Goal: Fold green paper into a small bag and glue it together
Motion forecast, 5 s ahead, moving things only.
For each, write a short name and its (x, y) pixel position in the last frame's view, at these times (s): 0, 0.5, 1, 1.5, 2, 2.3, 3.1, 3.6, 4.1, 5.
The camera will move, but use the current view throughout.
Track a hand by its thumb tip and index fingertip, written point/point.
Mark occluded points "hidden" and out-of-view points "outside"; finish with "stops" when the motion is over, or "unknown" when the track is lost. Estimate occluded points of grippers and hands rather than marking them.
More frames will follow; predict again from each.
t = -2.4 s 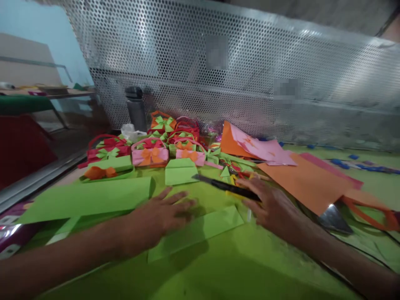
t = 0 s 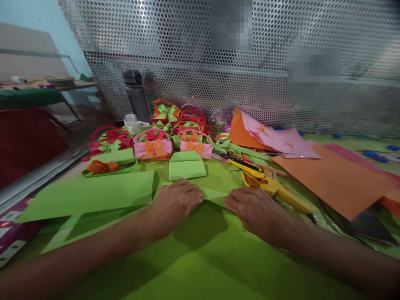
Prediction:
creased green paper strip: (212, 197) (213, 197) (213, 195) (212, 227) (204, 233) (200, 234) stops
right hand: (240, 212)/(232, 214) (222, 206)/(231, 207) (240, 205)/(232, 207) (240, 243)/(236, 246) (218, 249)/(226, 254) (224, 240)/(231, 254) (236, 244)/(235, 257) (230, 234)/(237, 250) (228, 233)/(237, 247) (228, 233)/(237, 245)

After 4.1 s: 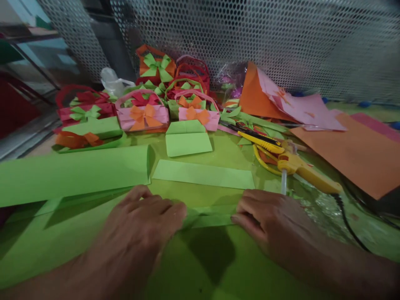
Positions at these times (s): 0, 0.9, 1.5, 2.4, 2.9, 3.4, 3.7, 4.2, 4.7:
creased green paper strip: (206, 217) (206, 217) (213, 213) (216, 214) (214, 212) (217, 214) (216, 212) (211, 212) (207, 211)
left hand: (174, 215)/(177, 226) (179, 214)/(177, 228) (195, 222)/(213, 223) (187, 227)/(213, 223) (198, 226)/(213, 223) (194, 227)/(210, 219) (195, 225)/(206, 219) (177, 221)/(195, 224) (181, 220)/(192, 225)
right hand: (238, 214)/(248, 228) (237, 214)/(249, 226) (246, 215)/(253, 228) (261, 223)/(244, 227) (257, 241)/(234, 230) (270, 224)/(248, 213) (258, 235)/(237, 224) (243, 236)/(225, 224) (232, 235)/(217, 222)

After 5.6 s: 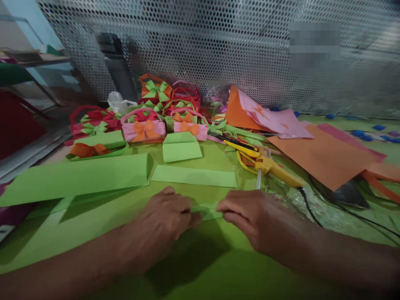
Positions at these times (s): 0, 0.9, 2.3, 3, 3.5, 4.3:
creased green paper strip: (207, 212) (185, 218) (182, 216) (180, 218) stops
left hand: (188, 219)/(199, 224) (165, 218)/(152, 233) (156, 219)/(154, 231) (147, 219)/(141, 235) (149, 224)/(140, 238) (145, 224)/(138, 236)
right hand: (232, 214)/(222, 218) (206, 212)/(217, 220) (207, 212)/(218, 217) stops

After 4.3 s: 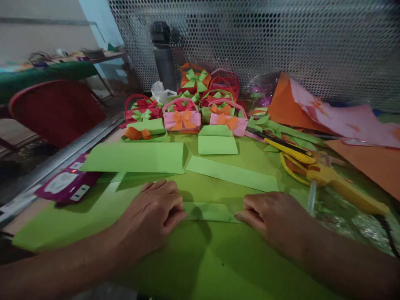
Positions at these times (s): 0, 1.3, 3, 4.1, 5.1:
right hand: (242, 212)/(252, 222) (240, 211)/(249, 219) (263, 229)/(234, 211) (254, 231)/(248, 226) (258, 248)/(239, 234)

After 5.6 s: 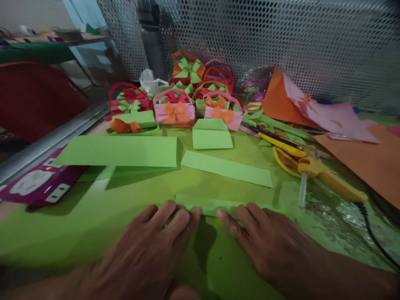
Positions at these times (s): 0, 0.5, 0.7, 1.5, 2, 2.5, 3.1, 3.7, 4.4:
creased green paper strip: (212, 207) (212, 206) (212, 206) (226, 206) (245, 209) (242, 205) (236, 200) (251, 150) (270, 163)
left hand: (194, 289)/(198, 220) (203, 290)/(197, 216) (190, 274)/(186, 214) (213, 272)/(206, 225) (216, 276)/(220, 212) (219, 243)/(220, 217) (217, 233)/(220, 211) (229, 186)/(228, 192) (238, 133)/(247, 146)
right hand: (242, 235)/(220, 212) (232, 233)/(213, 213) (233, 232)/(213, 213) (250, 233)/(234, 213) (313, 221)/(274, 199) (272, 222)/(270, 222) (247, 213)/(247, 200) (260, 152)/(264, 166) (260, 156)/(255, 168)

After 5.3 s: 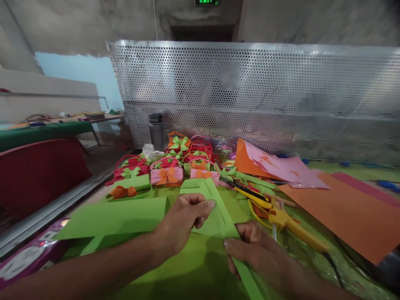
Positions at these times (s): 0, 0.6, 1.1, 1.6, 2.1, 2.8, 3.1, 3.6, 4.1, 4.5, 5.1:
creased green paper strip: (227, 231) (232, 231) (233, 223) (207, 185) (208, 193) (211, 201) (215, 212) (213, 268) (214, 279) stops
left hand: (217, 203)/(204, 215) (197, 174)/(189, 185) (220, 204)/(217, 224) (207, 187)/(201, 191) (214, 195)/(214, 206) (215, 202)/(217, 215) (221, 225)/(228, 250) (206, 290)/outside outside (192, 287)/outside (195, 288)/outside
right hand: (225, 247)/(233, 271) (230, 244)/(239, 268) (227, 236)/(232, 249) (234, 215)/(239, 224) (235, 205)/(237, 212) (243, 221)/(235, 217) (245, 225)/(239, 226) (238, 289)/(237, 292) (242, 296)/outside (247, 295)/outside (246, 290)/outside

